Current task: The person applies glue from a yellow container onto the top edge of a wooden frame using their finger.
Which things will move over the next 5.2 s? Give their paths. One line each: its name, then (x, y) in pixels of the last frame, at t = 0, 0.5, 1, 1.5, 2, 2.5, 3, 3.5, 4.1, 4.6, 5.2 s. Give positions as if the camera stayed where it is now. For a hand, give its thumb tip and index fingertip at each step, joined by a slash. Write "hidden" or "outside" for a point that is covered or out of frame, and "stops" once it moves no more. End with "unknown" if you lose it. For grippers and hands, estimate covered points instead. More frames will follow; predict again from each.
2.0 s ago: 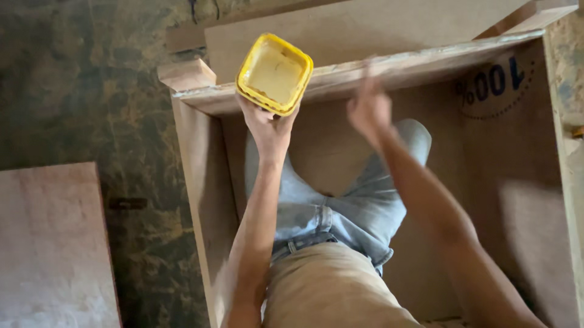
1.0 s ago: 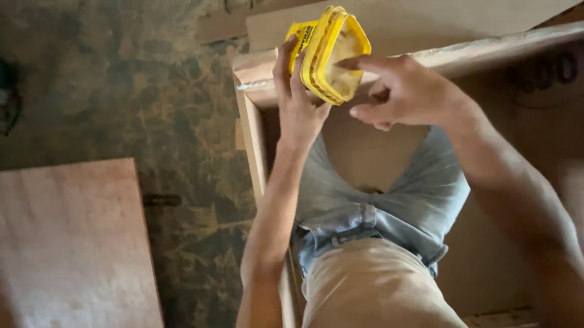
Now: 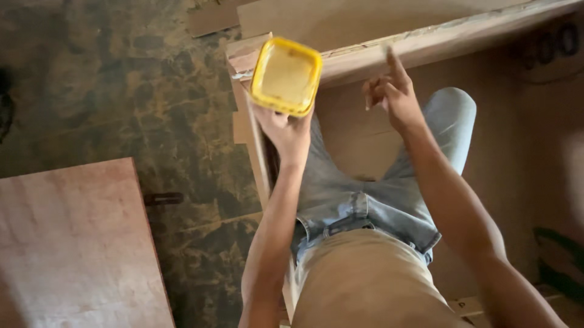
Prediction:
yellow plastic glue tub: (286, 77) (288, 90) (297, 85) (301, 79) (312, 70) (313, 68) (303, 70) (291, 74) (280, 77) (285, 76) (296, 59)
left hand: (313, 97)/(269, 78) (315, 109)/(268, 92) (321, 106)/(268, 88) (325, 98)/(276, 77) (336, 91)/(290, 68) (337, 90)/(289, 66) (327, 90)/(278, 67) (317, 93)/(271, 74) (306, 98)/(258, 80) (308, 97)/(258, 75) (306, 90)/(285, 60)
right hand: (380, 91)/(381, 50) (373, 85)/(400, 40) (374, 84)/(376, 70) (401, 68)/(411, 27) (396, 72)/(410, 28) (393, 71)/(412, 26) (383, 78)/(409, 36) (349, 100)/(363, 53) (344, 91)/(364, 44) (338, 86)/(345, 38) (317, 122)/(313, 72)

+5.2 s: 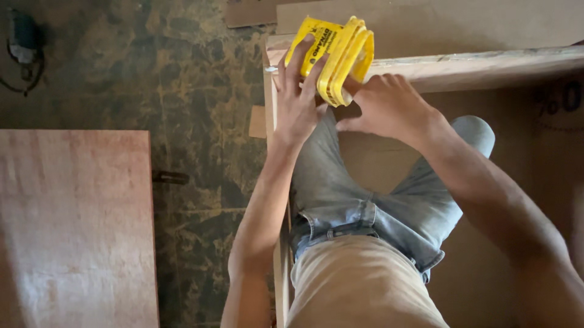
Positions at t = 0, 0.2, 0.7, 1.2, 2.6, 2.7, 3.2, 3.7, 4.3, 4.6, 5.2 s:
yellow plastic glue tub: (330, 59) (329, 60) (319, 57) (287, 79) (273, 82) (273, 83) (269, 83) (261, 86) (266, 87) (284, 80) (281, 74)
left hand: (333, 91)/(321, 57) (341, 92)/(306, 55) (343, 83)/(296, 53) (312, 101)/(264, 79) (297, 104)/(251, 84) (296, 104)/(250, 85) (294, 103)/(246, 86) (287, 105)/(242, 89) (289, 106)/(236, 83) (304, 104)/(265, 75) (296, 99)/(253, 73)
right hand: (339, 123)/(345, 74) (355, 122)/(353, 70) (376, 110)/(373, 82) (356, 101)/(392, 63) (353, 97)/(374, 54) (348, 103)/(368, 61) (333, 100)/(354, 57) (327, 105)/(342, 62) (321, 115)/(319, 76) (324, 114)/(305, 86) (327, 123)/(309, 100)

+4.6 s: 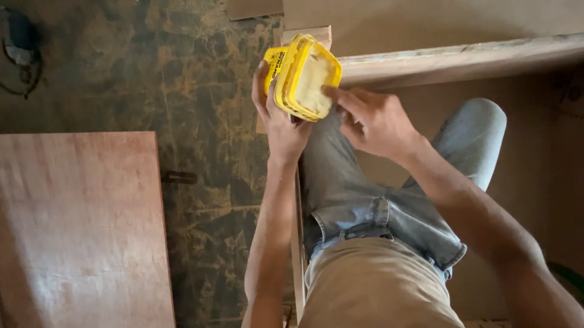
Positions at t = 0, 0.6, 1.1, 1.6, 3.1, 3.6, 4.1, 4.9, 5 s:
yellow plastic glue tub: (303, 77) (300, 72) (274, 77) (273, 82) (262, 86) (259, 90) (259, 88) (264, 85) (265, 86)
left hand: (323, 102)/(284, 73) (314, 97)/(271, 72) (300, 95)/(249, 83) (300, 97)/(252, 86) (290, 99)/(241, 92) (288, 101)/(239, 93) (288, 100)/(238, 93) (293, 100)/(243, 91) (293, 99)/(244, 89)
right hand: (347, 114)/(329, 85) (349, 123)/(330, 98) (339, 104)/(350, 55) (341, 101)/(355, 54) (319, 111)/(327, 63) (318, 111)/(312, 69) (343, 100)/(329, 61) (344, 98)/(337, 58) (347, 97)/(344, 55)

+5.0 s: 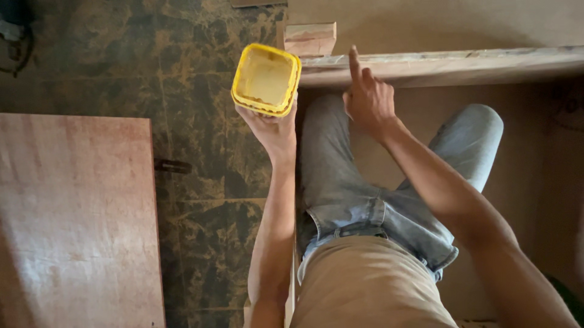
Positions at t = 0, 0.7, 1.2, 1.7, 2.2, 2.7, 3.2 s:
yellow plastic glue tub: (266, 79) (268, 80) (276, 77) (263, 80) (246, 87) (307, 67) (423, 89)
left hand: (294, 95)/(244, 82) (296, 96)/(246, 84) (304, 94)/(254, 80) (293, 96)/(243, 84) (277, 103)/(226, 94) (318, 97)/(274, 59) (394, 113)/(424, 92)
right hand: (349, 94)/(348, 51) (360, 84)/(369, 40) (366, 89)/(392, 42) (325, 109)/(333, 60) (315, 110)/(311, 64) (359, 118)/(371, 73) (397, 167)/(431, 123)

